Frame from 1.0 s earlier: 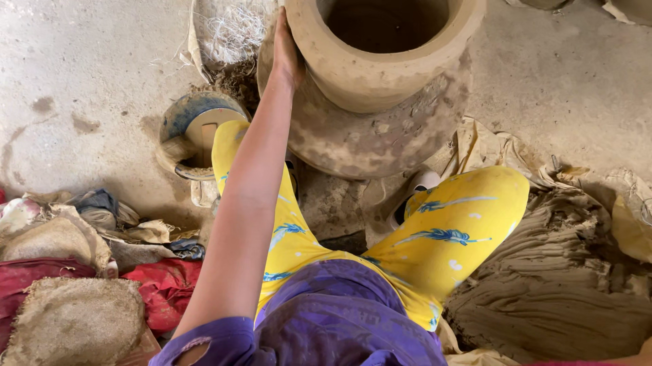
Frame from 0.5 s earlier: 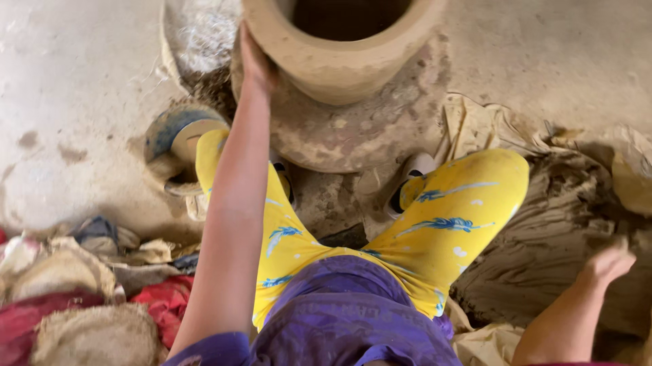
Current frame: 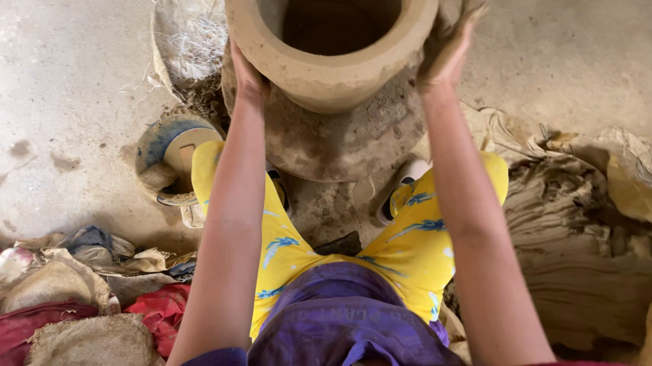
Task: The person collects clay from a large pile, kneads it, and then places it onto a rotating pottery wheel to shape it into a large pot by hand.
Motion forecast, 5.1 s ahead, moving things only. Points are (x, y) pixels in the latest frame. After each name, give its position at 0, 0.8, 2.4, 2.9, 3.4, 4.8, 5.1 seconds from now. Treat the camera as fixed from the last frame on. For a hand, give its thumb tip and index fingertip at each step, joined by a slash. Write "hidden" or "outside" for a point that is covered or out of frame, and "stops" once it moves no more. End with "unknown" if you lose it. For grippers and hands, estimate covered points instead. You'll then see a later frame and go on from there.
large wet clay pot: (332, 36) (313, 39) (313, 39) (385, 35) (377, 40) (434, 63) (427, 25)
round clay-stained pottery wheel: (326, 91) (326, 91) (326, 91) (316, 78) (322, 75) (356, 81) (348, 48)
left hand: (233, 27)/(249, 16) (182, 51)/(182, 51) (245, 2)/(258, 2) (254, 7)/(266, 3) (263, 14)/(289, 10) (231, 131)/(230, 141) (231, 123)/(232, 132)
right hand: (492, 16)/outside (494, 34)/(488, 23) (610, 68)/(606, 71) (503, 29)/(470, 13) (478, 37)/(454, 28) (510, 100)/(508, 94) (449, 126)/(449, 122)

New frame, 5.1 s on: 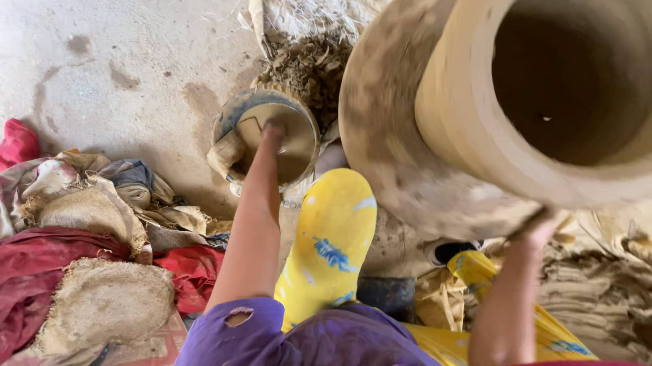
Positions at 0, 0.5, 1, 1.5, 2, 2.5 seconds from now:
large wet clay pot: (555, 91) (526, 73) (460, 92) (313, 77) (310, 87) (344, 83)
round clay-stained pottery wheel: (469, 107) (466, 126) (404, 135) (322, 123) (319, 124) (337, 130)
left hand: (287, 122)/(285, 131) outside/(347, 25) outside/(359, 34) (176, 50)/(190, 90) (158, 64)/(183, 108) (423, 185)/(447, 148)
right hand: (535, 208)/(533, 200) (570, 195)/(553, 189) (363, 253)/(377, 242) (327, 263)/(326, 235) (333, 266)/(321, 238) (345, 268)/(340, 237)

